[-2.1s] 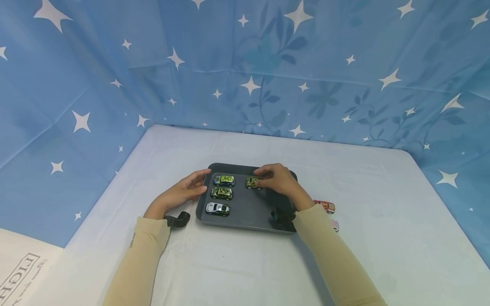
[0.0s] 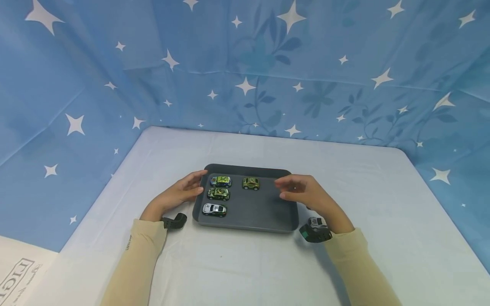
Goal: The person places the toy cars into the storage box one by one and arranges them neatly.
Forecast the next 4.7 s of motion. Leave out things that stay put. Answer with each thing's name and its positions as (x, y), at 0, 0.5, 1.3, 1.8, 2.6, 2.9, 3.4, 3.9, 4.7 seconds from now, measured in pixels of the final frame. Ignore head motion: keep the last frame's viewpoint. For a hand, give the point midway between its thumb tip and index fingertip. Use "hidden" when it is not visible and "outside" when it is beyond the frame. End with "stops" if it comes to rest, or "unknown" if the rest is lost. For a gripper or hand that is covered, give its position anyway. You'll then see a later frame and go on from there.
right hand: (283, 190) (292, 192) (309, 195) (316, 196) (320, 202) (322, 204) (323, 207) (324, 207) (320, 202)

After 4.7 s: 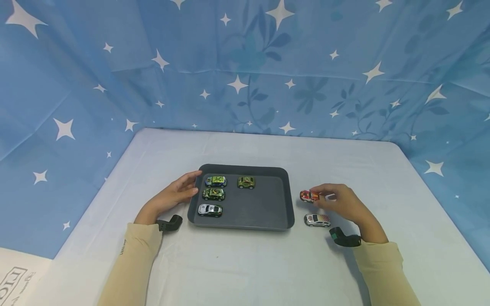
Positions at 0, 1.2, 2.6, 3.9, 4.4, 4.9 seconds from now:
red and orange toy car: (311, 196) (291, 193) (266, 197) (251, 198) (246, 197) (244, 196)
right hand: (315, 199) (298, 195) (272, 198) (256, 199) (252, 197) (250, 196)

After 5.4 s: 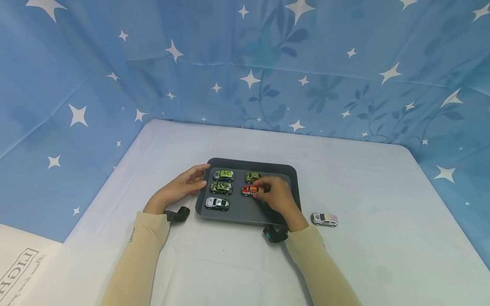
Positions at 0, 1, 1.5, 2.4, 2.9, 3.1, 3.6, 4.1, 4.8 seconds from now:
right hand: (257, 191) (261, 190) (264, 194) (274, 197) (282, 199) (285, 200) (297, 200) (309, 203) (318, 204)

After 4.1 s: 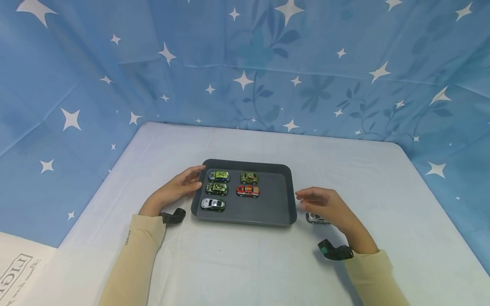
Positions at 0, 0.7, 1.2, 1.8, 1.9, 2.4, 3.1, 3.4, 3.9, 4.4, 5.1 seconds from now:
white and pink toy car: (318, 218) (318, 218) (318, 218) (319, 217) (319, 217) (319, 216) (319, 213) (319, 211) (316, 208) (309, 206) (298, 205)
right hand: (303, 201) (312, 202) (314, 207) (317, 214) (317, 216) (321, 219) (321, 218) (320, 214) (318, 211) (310, 209) (299, 208)

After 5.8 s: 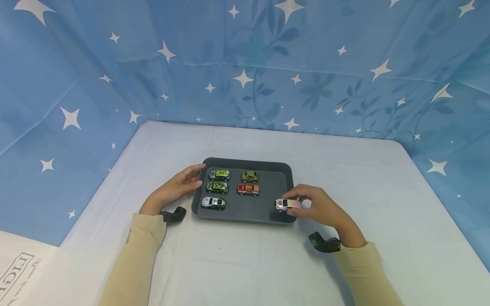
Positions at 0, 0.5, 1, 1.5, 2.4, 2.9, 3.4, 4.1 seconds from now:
white and pink toy car: (288, 205) (278, 205) (268, 203) (260, 203) (250, 204) stops
right hand: (290, 208) (280, 207) (269, 206) (262, 205) (252, 204) (249, 206) (247, 205) (262, 195)

